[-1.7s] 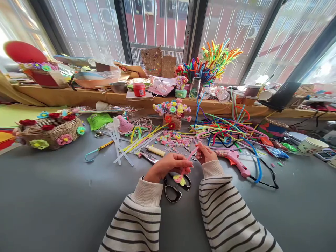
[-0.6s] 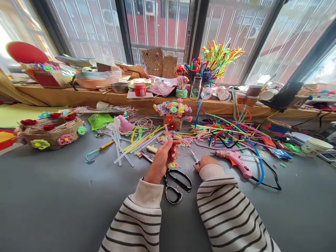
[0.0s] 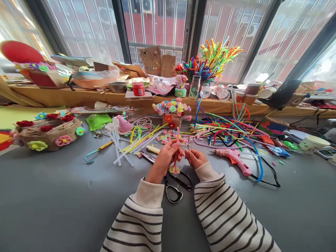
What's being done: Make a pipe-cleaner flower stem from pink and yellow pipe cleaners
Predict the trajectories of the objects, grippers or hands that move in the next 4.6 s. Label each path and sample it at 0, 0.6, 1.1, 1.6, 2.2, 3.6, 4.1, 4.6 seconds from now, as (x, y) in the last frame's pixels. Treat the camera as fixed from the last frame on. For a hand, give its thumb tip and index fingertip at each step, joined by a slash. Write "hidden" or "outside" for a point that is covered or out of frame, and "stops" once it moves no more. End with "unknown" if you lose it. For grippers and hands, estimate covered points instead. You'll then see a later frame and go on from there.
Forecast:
pink pipe-cleaner stem with yellow and pink flower: (176, 155) (173, 167) (176, 164) (173, 168) (172, 168) (175, 167) stops
left hand: (180, 143)/(183, 143) (182, 147)/(182, 156) (181, 147)/(181, 156) (182, 147)/(178, 157) (182, 148)/(176, 157) (184, 148)/(181, 158) (185, 148)/(182, 155) (183, 147)/(178, 154)
right hand: (186, 150)/(187, 159) (184, 154)/(184, 165) (182, 154)/(187, 164) (187, 153)/(183, 164) (185, 152)/(190, 161) stops

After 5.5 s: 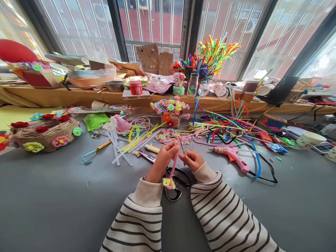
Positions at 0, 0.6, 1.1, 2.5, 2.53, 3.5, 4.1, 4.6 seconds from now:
pink pipe-cleaner stem with yellow and pink flower: (174, 166) (172, 140) (172, 165) hidden hidden (173, 172) (168, 165) (183, 152)
small silver scissors: (183, 150) (178, 164) (139, 215) (161, 176) (161, 176) (132, 206) (178, 156) (194, 144)
left hand: (180, 147)/(175, 153) (173, 140)/(171, 143) (176, 145)/(175, 147) (180, 150)/(180, 153) (180, 150)/(180, 153) (181, 149)/(179, 151) (174, 143)/(173, 145) (185, 155)/(184, 159)
right hand: (180, 155)/(187, 164) (182, 180)/(177, 195) (145, 235)/(154, 231) (161, 187)/(170, 191) (161, 187)/(170, 192) (137, 230)/(147, 223) (175, 166)/(179, 179) (187, 145)/(185, 146)

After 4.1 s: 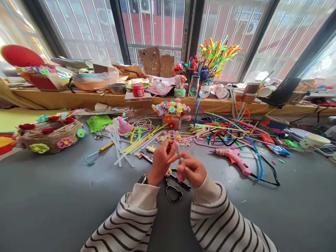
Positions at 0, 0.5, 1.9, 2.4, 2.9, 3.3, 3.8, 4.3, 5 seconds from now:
pink pipe-cleaner stem with yellow and pink flower: (169, 167) (184, 154) (180, 146) (179, 144) (179, 145) (179, 144) (181, 145) (181, 148) (176, 146)
small silver scissors: (180, 158) (195, 145) (181, 151) stops
left hand: (176, 145)/(174, 147) (186, 157)/(185, 161) (180, 146)/(178, 156) (179, 146)/(177, 155) (181, 148)/(179, 156) (179, 146)/(178, 155) (182, 149)/(178, 157) (183, 150)/(180, 158) (179, 147)/(179, 154)
right hand: (176, 168)/(180, 181) (188, 147)/(186, 148) (177, 156)/(177, 168) (179, 154)/(179, 165) (179, 156)/(176, 166) (178, 156)/(177, 167) (178, 156)/(180, 166) stops

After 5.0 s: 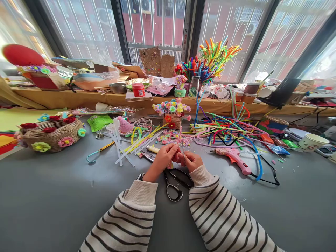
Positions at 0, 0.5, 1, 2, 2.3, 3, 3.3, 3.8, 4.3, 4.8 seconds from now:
pink pipe-cleaner stem with yellow and pink flower: (177, 146) (174, 163) (175, 162) (175, 162) (174, 162) (174, 165) (176, 159) (176, 159) (176, 159) (174, 162)
left hand: (179, 146)/(179, 153) (182, 150)/(180, 159) stops
right hand: (179, 154)/(182, 166) (180, 155)/(181, 166) (184, 154)/(180, 166) (184, 153)/(180, 165) (181, 154)/(183, 166) (182, 154)/(183, 166) (186, 152)/(184, 164) (183, 152)/(183, 163) stops

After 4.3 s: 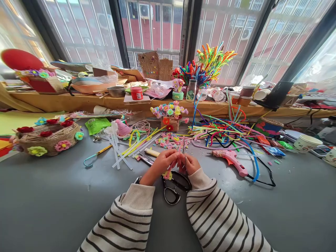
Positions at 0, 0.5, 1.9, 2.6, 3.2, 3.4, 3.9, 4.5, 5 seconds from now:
small silver scissors: (184, 151) (184, 150) (194, 151) (180, 155) (180, 153) (179, 153) (181, 153) stops
left hand: (180, 153)/(179, 162) (180, 154)/(177, 163) (180, 152)/(180, 156) (177, 150)/(177, 155) (176, 149)/(175, 157) stops
right hand: (181, 154)/(180, 165) (180, 154)/(182, 167) (187, 150)/(182, 156) (179, 162)/(173, 173) (176, 160)/(178, 174) (176, 161)/(178, 174) (176, 161)/(177, 173) (177, 160)/(177, 172) (177, 159)/(180, 172)

